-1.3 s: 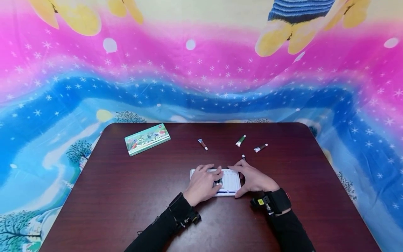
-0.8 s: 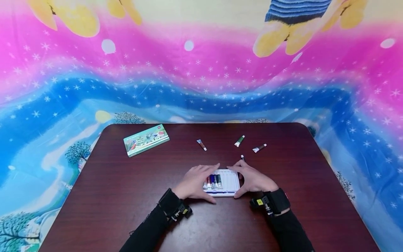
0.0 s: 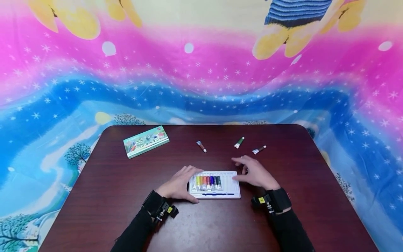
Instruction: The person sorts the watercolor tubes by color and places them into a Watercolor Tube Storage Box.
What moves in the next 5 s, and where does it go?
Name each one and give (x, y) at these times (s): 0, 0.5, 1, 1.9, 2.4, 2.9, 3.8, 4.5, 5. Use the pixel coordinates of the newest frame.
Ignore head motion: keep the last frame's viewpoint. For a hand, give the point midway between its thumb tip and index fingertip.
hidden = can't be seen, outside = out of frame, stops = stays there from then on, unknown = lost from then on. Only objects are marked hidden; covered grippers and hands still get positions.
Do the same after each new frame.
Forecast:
green paint tube: (239, 142) (239, 142) (243, 144) (250, 148) (248, 148) (238, 147) (228, 173) (226, 177) (223, 179)
right hand: (234, 168) (238, 138) (238, 142) (246, 142) (244, 141) (235, 145) (222, 171) (221, 176) (220, 180)

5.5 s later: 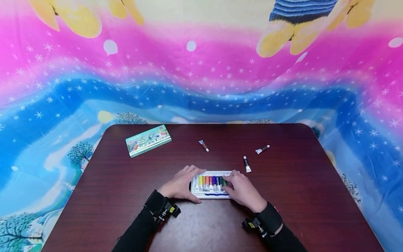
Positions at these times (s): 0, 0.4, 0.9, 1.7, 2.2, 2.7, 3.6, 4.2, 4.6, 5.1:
reddish-brown paint tube: (204, 146) (204, 146) (204, 146) (204, 146) (204, 146) (204, 146) (204, 146) (205, 146) (211, 147) (224, 152)
right hand: (223, 183) (223, 183) (224, 184) (225, 185) (226, 188) (226, 188) (216, 157) (207, 152) (210, 148) (224, 151)

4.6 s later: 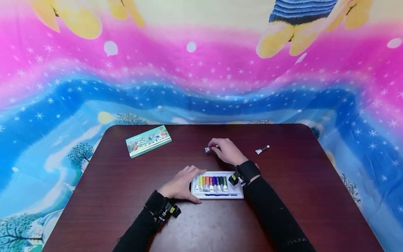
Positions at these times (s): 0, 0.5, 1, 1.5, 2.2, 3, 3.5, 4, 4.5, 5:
reddish-brown paint tube: (211, 148) (224, 152) (239, 154) (233, 158) (231, 178) (229, 182) stops
dark brown paint tube: (263, 149) (263, 149) (263, 149) (263, 149) (263, 149) (263, 149) (263, 149) (263, 149) (263, 149) (267, 156)
right hand: (210, 149) (224, 151) (238, 146) (232, 154) (230, 178) (228, 181) (228, 183) (231, 185) (256, 151) (263, 159)

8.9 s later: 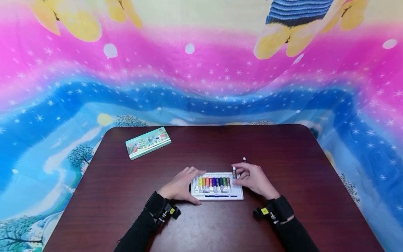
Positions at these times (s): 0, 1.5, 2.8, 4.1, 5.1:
dark brown paint tube: (234, 174) (231, 183) stops
black paint tube: (245, 161) (245, 161) (245, 157) (240, 154) (236, 182)
right hand: (234, 174) (233, 186) (244, 156) (240, 153) (235, 182)

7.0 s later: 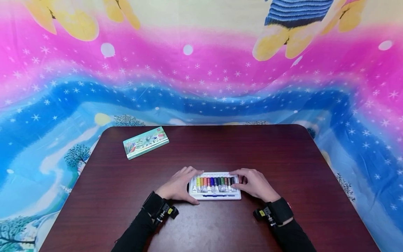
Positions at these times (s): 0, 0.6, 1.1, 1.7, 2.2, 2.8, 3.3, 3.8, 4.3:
white paint tube tray: (215, 186) (215, 186) (217, 192) (216, 202) (216, 203) (216, 212) stops
green paint tube: (222, 183) (222, 183) (226, 190) (221, 208) (218, 211) (219, 221) stops
reddish-brown paint tube: (226, 183) (226, 183) (230, 192) (222, 212) (219, 216) (220, 226) stops
dark brown paint tube: (229, 183) (229, 183) (233, 193) (224, 217) (219, 221) (220, 231) stops
black paint tube: (233, 182) (233, 183) (237, 194) (225, 221) (220, 226) (220, 237) stops
left hand: (202, 188) (203, 188) (202, 186) (202, 185) (204, 187) (205, 194) (203, 185) (148, 143) (143, 144)
right hand: (231, 181) (232, 178) (235, 185) (230, 205) (229, 210) (229, 218) (229, 216) stops

